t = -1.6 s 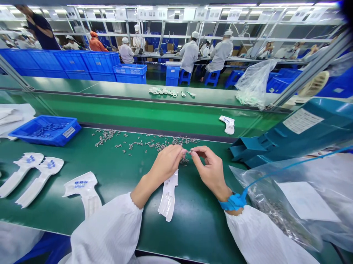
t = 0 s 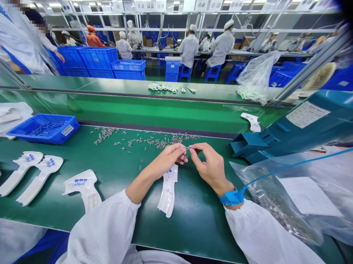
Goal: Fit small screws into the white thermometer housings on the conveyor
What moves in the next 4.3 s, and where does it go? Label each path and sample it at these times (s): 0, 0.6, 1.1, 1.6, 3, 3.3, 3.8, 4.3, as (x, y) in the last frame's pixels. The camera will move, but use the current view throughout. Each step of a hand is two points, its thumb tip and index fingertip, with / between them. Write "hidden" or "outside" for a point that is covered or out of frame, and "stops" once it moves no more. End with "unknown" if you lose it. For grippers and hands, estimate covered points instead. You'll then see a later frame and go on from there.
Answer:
left hand: (187, 147)/(186, 156) (190, 149)/(191, 151) (189, 144)/(185, 159) (185, 149)/(183, 160) (187, 157)/(184, 163) (189, 153)/(185, 163) (184, 144)/(183, 158) (180, 156)/(184, 155)
right hand: (192, 150)/(189, 150) (193, 149)/(191, 148) (192, 153)/(189, 152) (186, 149)/(185, 155) (187, 151)/(193, 163) (189, 151)/(195, 161) (193, 148)/(188, 151) (190, 153)/(187, 150)

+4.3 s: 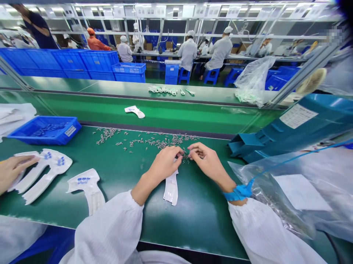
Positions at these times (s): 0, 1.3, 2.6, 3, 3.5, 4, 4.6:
white thermometer housing: (172, 185) (172, 185) (167, 184) (166, 185) (163, 188) (163, 188) (167, 183)
left hand: (181, 155)/(185, 155) (169, 193)/(169, 181) (190, 213)/(171, 172) unknown
right hand: (190, 153)/(187, 150) (170, 186)/(169, 189) (169, 191)/(174, 193) (188, 171)/(188, 173) (173, 191)/(177, 189) (171, 193)/(169, 196) (172, 194)/(172, 197)

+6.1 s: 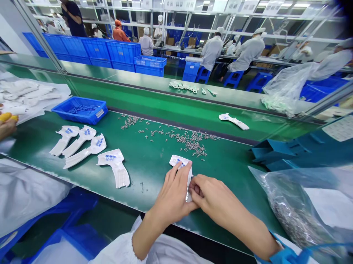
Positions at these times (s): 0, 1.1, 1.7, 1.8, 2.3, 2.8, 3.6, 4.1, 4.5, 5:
white thermometer housing: (186, 171) (186, 171) (186, 171) (186, 171) (187, 170) (187, 170) (232, 121) stops
white thermometer housing: (117, 164) (117, 164) (117, 164) (117, 164) (117, 164) (117, 164) (106, 160) (159, 166) (174, 171) (172, 174)
left hand: (197, 198)/(193, 163) (208, 206)/(195, 164) (207, 199)/(193, 164) (206, 199)/(193, 165) (206, 197)/(193, 165) (203, 200)/(190, 163) (143, 167)/(136, 152) (176, 187)/(175, 166) (180, 192)/(176, 165) (170, 179)/(164, 160)
right hand: (195, 190)/(195, 195) (190, 181)/(193, 190) (190, 182)/(193, 192) (191, 181)/(194, 191) (191, 182)/(196, 186) (184, 176)/(190, 172) (218, 137)/(213, 135) (220, 143)/(215, 144) (190, 172)/(191, 176) (173, 174)/(174, 182)

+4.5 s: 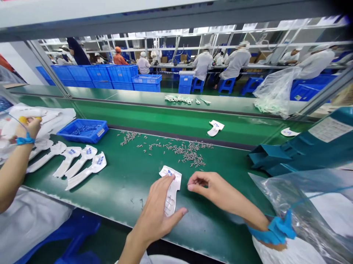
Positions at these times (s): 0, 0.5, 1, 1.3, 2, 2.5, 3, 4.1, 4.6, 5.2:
white thermometer housing: (172, 186) (170, 189) (171, 186) (171, 186) (172, 187) (171, 187) (169, 190) (172, 185) (170, 180) (181, 181)
left hand: (180, 208)/(174, 179) (169, 193)/(162, 174) (192, 226)/(173, 174) (193, 228)/(173, 174) (191, 223)/(172, 174) (184, 211)/(170, 175) (168, 194)/(160, 174) (190, 217)/(176, 176) (188, 201)/(179, 175) (196, 195)/(185, 171)
right hand: (188, 186)/(189, 189) (171, 189)/(173, 197) (170, 195)/(177, 203) (169, 196)/(175, 204) (189, 175)/(188, 176) (190, 179)/(191, 183) (168, 191)/(171, 195) (176, 198)/(179, 197) (209, 158)/(204, 153) (210, 155)/(204, 149)

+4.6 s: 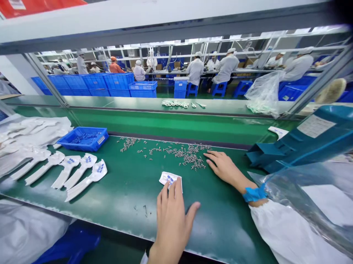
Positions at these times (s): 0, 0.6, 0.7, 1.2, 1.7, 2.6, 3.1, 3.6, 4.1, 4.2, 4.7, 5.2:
white thermometer housing: (173, 184) (184, 185) (183, 183) (188, 184) (189, 157) (209, 126) stops
white thermometer housing: (90, 178) (90, 178) (90, 178) (90, 178) (90, 178) (90, 178) (112, 184) (169, 190) (188, 197) stops
white thermometer housing: (83, 168) (83, 168) (83, 168) (83, 168) (83, 168) (83, 168) (88, 180) (136, 184) (147, 181) stops
left hand: (192, 205)/(181, 179) (199, 198)/(186, 175) (197, 192)/(185, 171) (191, 192)/(184, 169) (188, 160)/(183, 142) (135, 153)/(128, 142) (113, 195)/(111, 182) (172, 211)/(167, 188) (203, 228)/(189, 185) (203, 226)/(189, 185) (204, 226)/(190, 186) (208, 231)/(188, 185)
right hand: (209, 161)/(204, 156) (210, 157)/(203, 152) (210, 157)/(203, 154) (211, 158)/(207, 155) (218, 157)/(215, 155) (215, 161)/(208, 158) (210, 163)/(210, 165) (213, 166)/(211, 169) (192, 204)/(193, 212) (191, 205)/(193, 213) (191, 204)/(194, 211) (203, 177)/(201, 176)

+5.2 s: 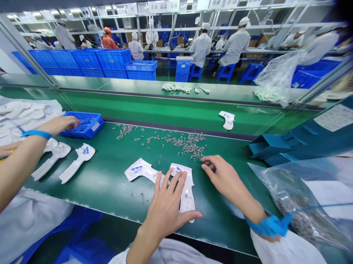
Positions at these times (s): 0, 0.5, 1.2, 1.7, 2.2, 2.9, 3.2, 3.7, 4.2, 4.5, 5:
white thermometer housing: (186, 186) (187, 186) (187, 186) (185, 182) (185, 182) (185, 180) (185, 179) (182, 175) (188, 172) (195, 172) (189, 163)
left hand: (203, 218)/(186, 174) (201, 213)/(187, 174) (202, 217)/(186, 174) (190, 194)/(193, 180) (189, 194)/(189, 180) (211, 215)/(192, 176) (210, 215)/(193, 176) (205, 186)/(197, 163) (195, 175)/(202, 156) (200, 174)/(210, 155) (196, 142)/(174, 112)
right hand: (202, 166)/(199, 165) (212, 160)/(211, 161) (208, 145)/(205, 144) (189, 186)/(183, 173) (189, 185)/(190, 191) (191, 193)/(197, 202) (193, 194)/(193, 191) (210, 151)/(210, 153) (216, 146)/(214, 149) stops

